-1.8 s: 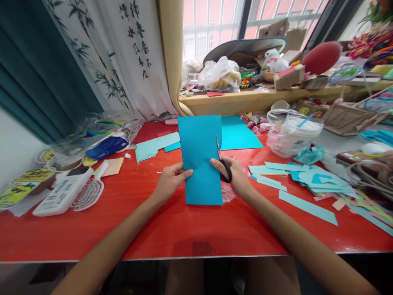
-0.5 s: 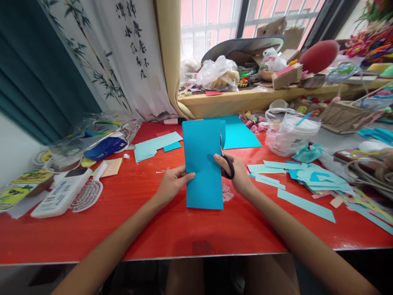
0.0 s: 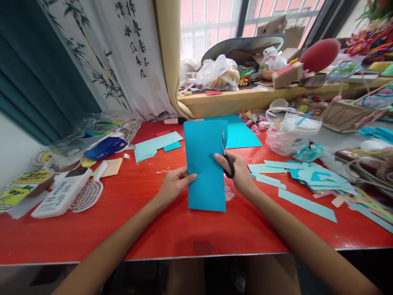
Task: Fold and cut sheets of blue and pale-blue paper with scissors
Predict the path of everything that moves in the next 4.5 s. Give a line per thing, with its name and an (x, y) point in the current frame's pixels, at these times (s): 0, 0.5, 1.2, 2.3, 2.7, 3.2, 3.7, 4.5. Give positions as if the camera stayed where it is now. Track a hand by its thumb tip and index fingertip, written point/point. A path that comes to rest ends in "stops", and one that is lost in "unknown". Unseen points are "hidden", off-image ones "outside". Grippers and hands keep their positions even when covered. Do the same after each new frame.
black-handled scissors: (227, 160) (229, 158) (233, 156) (219, 155) (241, 147) (218, 162) (218, 163) (214, 170)
long blue paper sheet: (206, 165) (208, 167) (210, 171) (192, 157) (211, 179) (213, 211) (204, 199) (205, 200)
left hand: (197, 175)/(201, 171) (199, 177)/(202, 174) (200, 181)/(204, 178) (187, 165)/(189, 159) (203, 183)/(208, 176) (198, 173)/(200, 172) (190, 166)/(190, 167) (191, 168)/(191, 167)
right hand: (217, 156)/(220, 165) (218, 154)/(215, 159) (222, 150)/(218, 157) (212, 156)/(213, 148) (224, 150)/(228, 139) (207, 171)/(206, 155) (208, 163)/(211, 172) (202, 172)/(211, 178)

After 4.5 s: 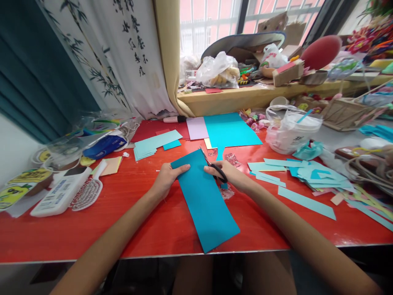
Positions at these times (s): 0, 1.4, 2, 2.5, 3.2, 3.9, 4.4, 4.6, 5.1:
black-handled scissors: (214, 168) (226, 156) (235, 162) (234, 156) (258, 152) (240, 157) (252, 142) (229, 159) (218, 159)
long blue paper sheet: (204, 198) (198, 194) (186, 204) (186, 206) (186, 207) (186, 208) (187, 206) (193, 201) (191, 197)
thin blue paper strip: (220, 154) (220, 154) (232, 166) (217, 158) (229, 160) (225, 159) (241, 156) stops
thin blue paper strip: (224, 186) (224, 186) (228, 157) (225, 155) (253, 154) (245, 151) (238, 149) stops
left hand: (191, 166)/(191, 165) (187, 163)/(187, 162) (186, 171)/(186, 173) (186, 172)/(187, 174) (187, 173)/(188, 174) (188, 174)/(189, 175) (189, 172)/(189, 174) (188, 167)/(189, 168) (186, 163)/(186, 161)
right hand: (202, 170)/(211, 176) (217, 155)/(220, 147) (236, 173)/(231, 161) (239, 160)/(235, 153) (260, 153)/(261, 149) (246, 160)/(243, 155) (252, 148)/(256, 135) (230, 165)/(230, 153) (198, 163)/(186, 165)

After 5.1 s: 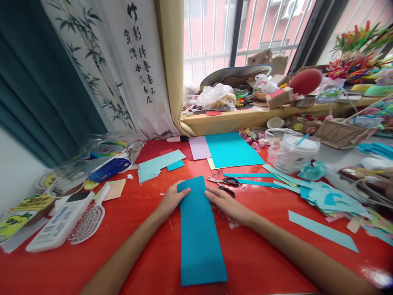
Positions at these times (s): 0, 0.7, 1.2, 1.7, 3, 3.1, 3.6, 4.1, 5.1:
long blue paper sheet: (200, 227) (213, 214) (214, 222) (212, 224) (213, 199) (214, 196) (226, 156) (191, 185) (192, 213)
smaller blue paper rectangle: hidden (182, 208) (176, 215) stops
left hand: (192, 188)/(192, 184) (182, 180)/(185, 180) (190, 187)/(189, 181) (190, 190)/(187, 174) (199, 193)/(198, 198) (200, 195)/(199, 199) (201, 200)/(200, 205) (185, 181)/(184, 180) (183, 179)/(184, 180)
right hand: (205, 189)/(193, 190) (216, 184)/(210, 177) (209, 190)/(204, 183) (197, 180)/(191, 173) (195, 159)/(199, 162) (197, 157)/(200, 160) (229, 120)/(228, 122) (166, 210)/(173, 217) (192, 177)/(186, 176)

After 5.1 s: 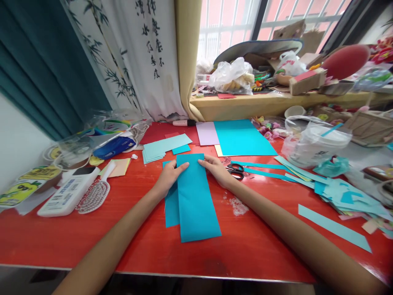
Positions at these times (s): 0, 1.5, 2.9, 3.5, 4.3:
long blue paper sheet: (196, 196) (208, 199) (200, 175) (204, 216) (205, 221)
left hand: (190, 162)/(190, 163) (197, 171)/(196, 176) unknown
right hand: (199, 161)/(192, 159) (199, 147)/(199, 152) (222, 127)/(218, 133) (194, 161)/(198, 163) (199, 168)/(204, 168)

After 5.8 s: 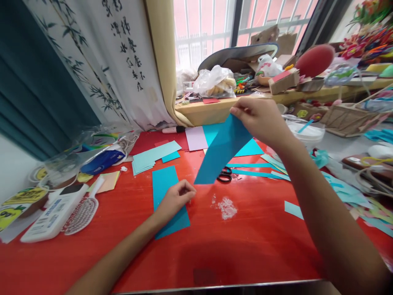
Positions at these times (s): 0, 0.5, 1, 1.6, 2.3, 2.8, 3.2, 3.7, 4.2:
long blue paper sheet: (222, 147) (206, 167) (188, 189) (205, 190) (204, 190) (224, 174) (232, 171) (214, 222) (191, 227)
left hand: (195, 192)/(194, 194) (180, 179)/(182, 171) (182, 185)/(179, 188) (185, 197)/(176, 203) (183, 200)/(175, 205) (189, 206)/(186, 211) (193, 223)/(192, 227) (186, 180)/(187, 179) (184, 178)/(185, 179)
right hand: (233, 111)/(231, 118) (183, 172)/(182, 174) (187, 178)/(186, 181) (190, 166)/(196, 172) (208, 136)/(214, 142) (232, 115)/(237, 121) (237, 111)/(239, 116) (188, 174)/(190, 178) (179, 170)/(182, 169)

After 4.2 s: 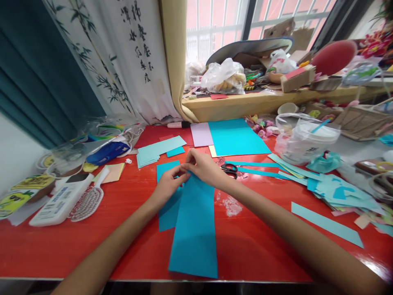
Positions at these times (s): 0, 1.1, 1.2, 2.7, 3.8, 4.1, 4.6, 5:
long blue paper sheet: (195, 221) (179, 217) (179, 217) (181, 224) (179, 225) (184, 218) (200, 195) (217, 177)
left hand: (190, 173)/(190, 174) (187, 175)/(181, 178) (187, 174)/(181, 178) (185, 171)/(185, 173) (187, 181)/(184, 182) (186, 180)/(183, 181) (187, 184)/(186, 185) (192, 182)/(193, 184)
right hand: (185, 164)/(188, 164) (186, 162)/(194, 164) (187, 161)/(194, 162) (184, 167)/(191, 170) (188, 174)/(193, 175) (189, 169)/(196, 172) (203, 152)/(208, 157) (217, 137)/(223, 144)

